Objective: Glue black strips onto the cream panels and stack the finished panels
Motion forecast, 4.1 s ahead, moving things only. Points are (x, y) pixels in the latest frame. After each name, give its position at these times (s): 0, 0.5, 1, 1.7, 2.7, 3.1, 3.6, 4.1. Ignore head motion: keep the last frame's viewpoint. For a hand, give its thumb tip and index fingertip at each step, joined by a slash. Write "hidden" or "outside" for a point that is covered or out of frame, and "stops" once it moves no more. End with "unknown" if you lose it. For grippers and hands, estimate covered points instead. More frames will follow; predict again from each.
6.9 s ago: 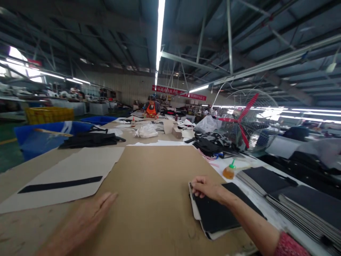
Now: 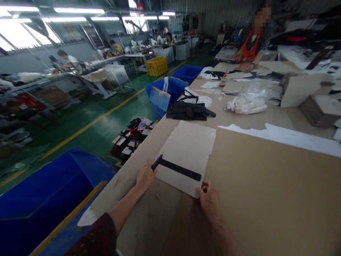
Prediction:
bundle of black strips: (155, 165) (166, 226) outside outside outside outside outside hidden
cream panel with black stripe: (179, 170) (205, 226) (222, 245) outside outside stops
left hand: (157, 169)/(155, 164) (170, 228)/(173, 218) outside/(180, 234) outside outside outside unknown
right hand: (200, 188)/(201, 184) outside/(245, 255) outside outside outside outside outside unknown

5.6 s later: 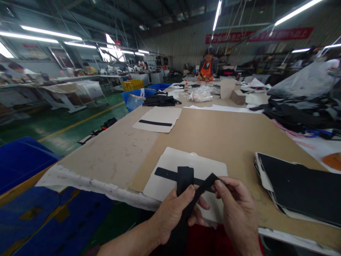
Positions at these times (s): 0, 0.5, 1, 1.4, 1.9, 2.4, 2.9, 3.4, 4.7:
bundle of black strips: (181, 210) (175, 207) (128, 174) (141, 174) (143, 176) (143, 176) (140, 173) stops
black strip: (191, 205) (213, 209) (210, 187) (209, 172) (197, 174) (196, 174) (195, 169) (193, 171) (190, 168)
left hand: (197, 188)/(205, 196) (190, 193)/(196, 210) (146, 175)/(158, 175) (156, 175)/(165, 170) (157, 178)/(165, 172) (156, 181)/(164, 172) (151, 180)/(164, 171) (149, 176)/(164, 169) (159, 173)/(170, 162)
right hand: (216, 182)/(216, 182) (231, 196)/(223, 199) unknown

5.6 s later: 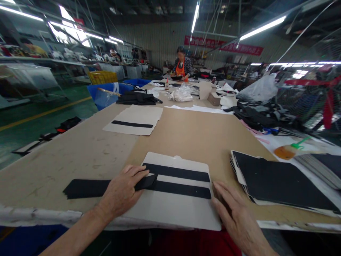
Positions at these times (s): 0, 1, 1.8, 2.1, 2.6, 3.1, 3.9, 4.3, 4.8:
bundle of black strips: (109, 188) hidden (104, 187) (106, 190) (118, 208) (143, 223) (155, 210) (160, 203) (93, 227)
cream panel with black stripe: (175, 190) (191, 185) (270, 179) (249, 171) stops
right hand: (218, 199)/(213, 183) (235, 178)/(231, 162) (284, 174)/(285, 166) (206, 196)/(203, 182) unknown

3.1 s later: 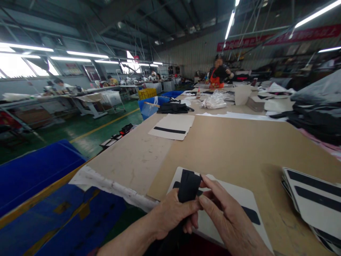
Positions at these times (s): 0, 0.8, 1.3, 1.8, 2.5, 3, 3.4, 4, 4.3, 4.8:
bundle of black strips: (181, 210) (190, 203) (194, 200) (146, 201) (156, 191) (156, 191) (155, 189) (151, 187) stops
black strip: hidden hidden hidden (251, 180) (211, 188) (209, 186) (208, 181) stops

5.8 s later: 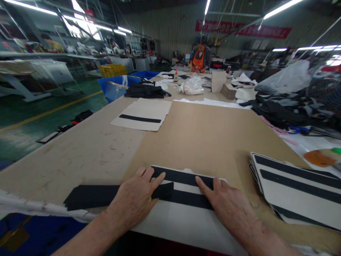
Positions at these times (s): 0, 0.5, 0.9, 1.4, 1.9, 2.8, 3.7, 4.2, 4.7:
bundle of black strips: (118, 195) (120, 194) (122, 193) (120, 193) (119, 194) (110, 195) (114, 194) (116, 193) (78, 137)
cream panel with black stripe: (186, 201) (186, 201) (186, 201) (186, 201) (186, 201) (187, 201) (325, 193) (270, 170) hidden
left hand: (155, 193)/(165, 173) (157, 192)/(165, 174) (158, 193)/(165, 174) (157, 192)/(165, 174) (153, 193)/(160, 175) (152, 189)/(157, 175) unknown
right hand: (222, 194)/(198, 179) (240, 191)/(219, 178) (201, 178)/(186, 177) (202, 163)/(189, 153) (203, 192)/(201, 173) (176, 242)/(175, 197) (330, 206)/outside unknown

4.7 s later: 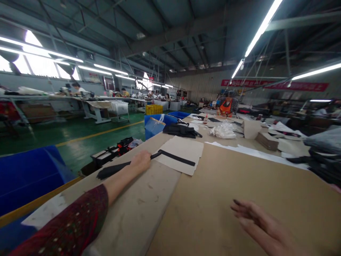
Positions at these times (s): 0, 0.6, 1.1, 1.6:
bundle of black strips: (128, 165) (138, 161) stops
left hand: (154, 161)/(151, 158) (162, 156)/(159, 155) stops
right hand: (241, 214)/(236, 202) (193, 159)/(195, 161) (194, 154)/(195, 156) (195, 155)/(195, 157)

